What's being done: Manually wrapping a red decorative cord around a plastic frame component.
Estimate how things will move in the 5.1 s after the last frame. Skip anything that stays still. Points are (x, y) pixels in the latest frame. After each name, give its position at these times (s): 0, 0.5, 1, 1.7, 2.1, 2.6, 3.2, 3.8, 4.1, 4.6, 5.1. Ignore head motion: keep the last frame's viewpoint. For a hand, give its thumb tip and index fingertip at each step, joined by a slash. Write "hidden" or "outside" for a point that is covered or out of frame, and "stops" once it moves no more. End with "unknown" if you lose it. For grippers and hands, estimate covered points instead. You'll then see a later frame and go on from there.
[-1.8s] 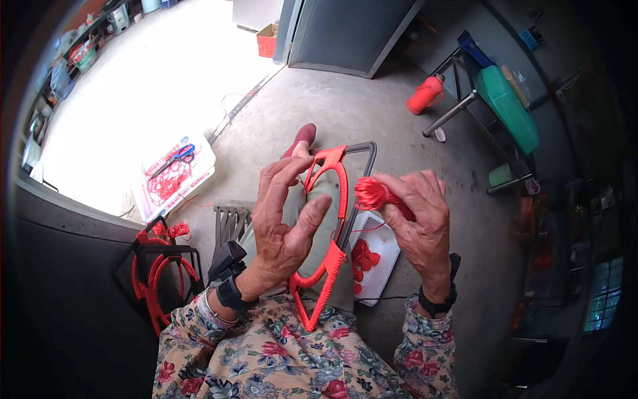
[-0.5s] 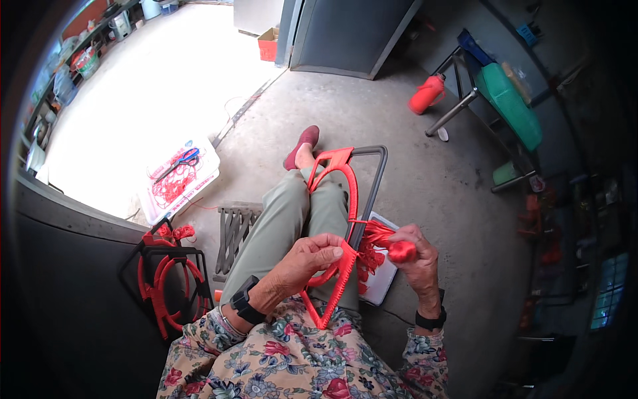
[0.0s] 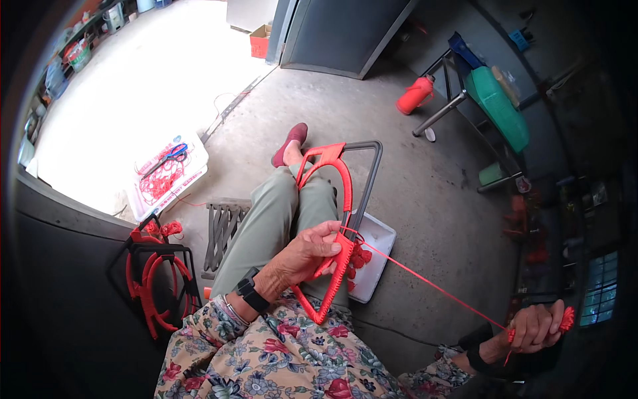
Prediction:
black frame partly wrapped in red cord: (343, 225) (345, 228) (340, 227) (338, 217) (330, 222) (324, 220) (348, 215) (325, 222) (322, 224) (328, 223) (331, 221)
bundle of red cord: (546, 324) (380, 254) (344, 296) (398, 290) (364, 286) (342, 225) (349, 237) (444, 279) (401, 281) (415, 282) (401, 281)
left hand: (341, 244)/(349, 231) (342, 249)/(348, 233) (335, 252)/(344, 236) (352, 267)/(356, 243) (324, 212)/(324, 225) (323, 225)/(318, 226) (342, 234)/(332, 237) (321, 222)/(323, 225) (320, 225)/(330, 229) (319, 232)/(327, 231) (324, 233)/(328, 228)
right hand: (554, 328)/(548, 321) (362, 256)/(360, 261) (317, 305)/(335, 300) (370, 283)/(389, 283) (354, 288)/(367, 277) (323, 236)/(331, 220) (343, 252)/(348, 230) (431, 280)/(430, 276) (392, 284)/(394, 273) (397, 286)/(404, 290) (380, 287)/(389, 287)

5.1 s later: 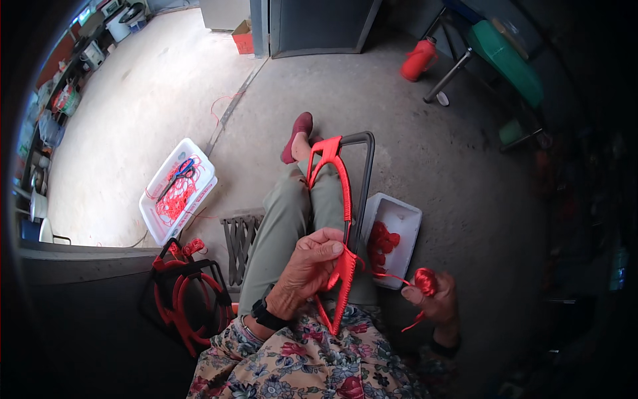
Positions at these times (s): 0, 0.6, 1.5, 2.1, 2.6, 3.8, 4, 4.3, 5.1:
black frame partly wrapped in red cord: (345, 225) (351, 227) (346, 227) (348, 227) (345, 227) (300, 227) (303, 228) (340, 234) (372, 235)
bundle of red cord: (426, 283) (398, 253) (387, 254) (388, 257) (399, 276) (297, 334) (297, 335) (398, 265) (408, 268)
left hand: (336, 244)/(341, 236) (341, 257)/(347, 245) (339, 251)/(341, 243) (346, 241)/(341, 236) (335, 231)/(344, 233) (293, 262)/(307, 253) (295, 266)/(305, 260) (336, 249)/(341, 245) (367, 246)/(375, 253)
right hand: (403, 292)/(413, 290) (380, 264)/(380, 264) (361, 264)/(365, 256) (364, 267)/(367, 260) (379, 291)/(386, 297) (293, 342)/(312, 323) (295, 344)/(313, 326) (375, 273)/(377, 261) (388, 266)/(394, 262)

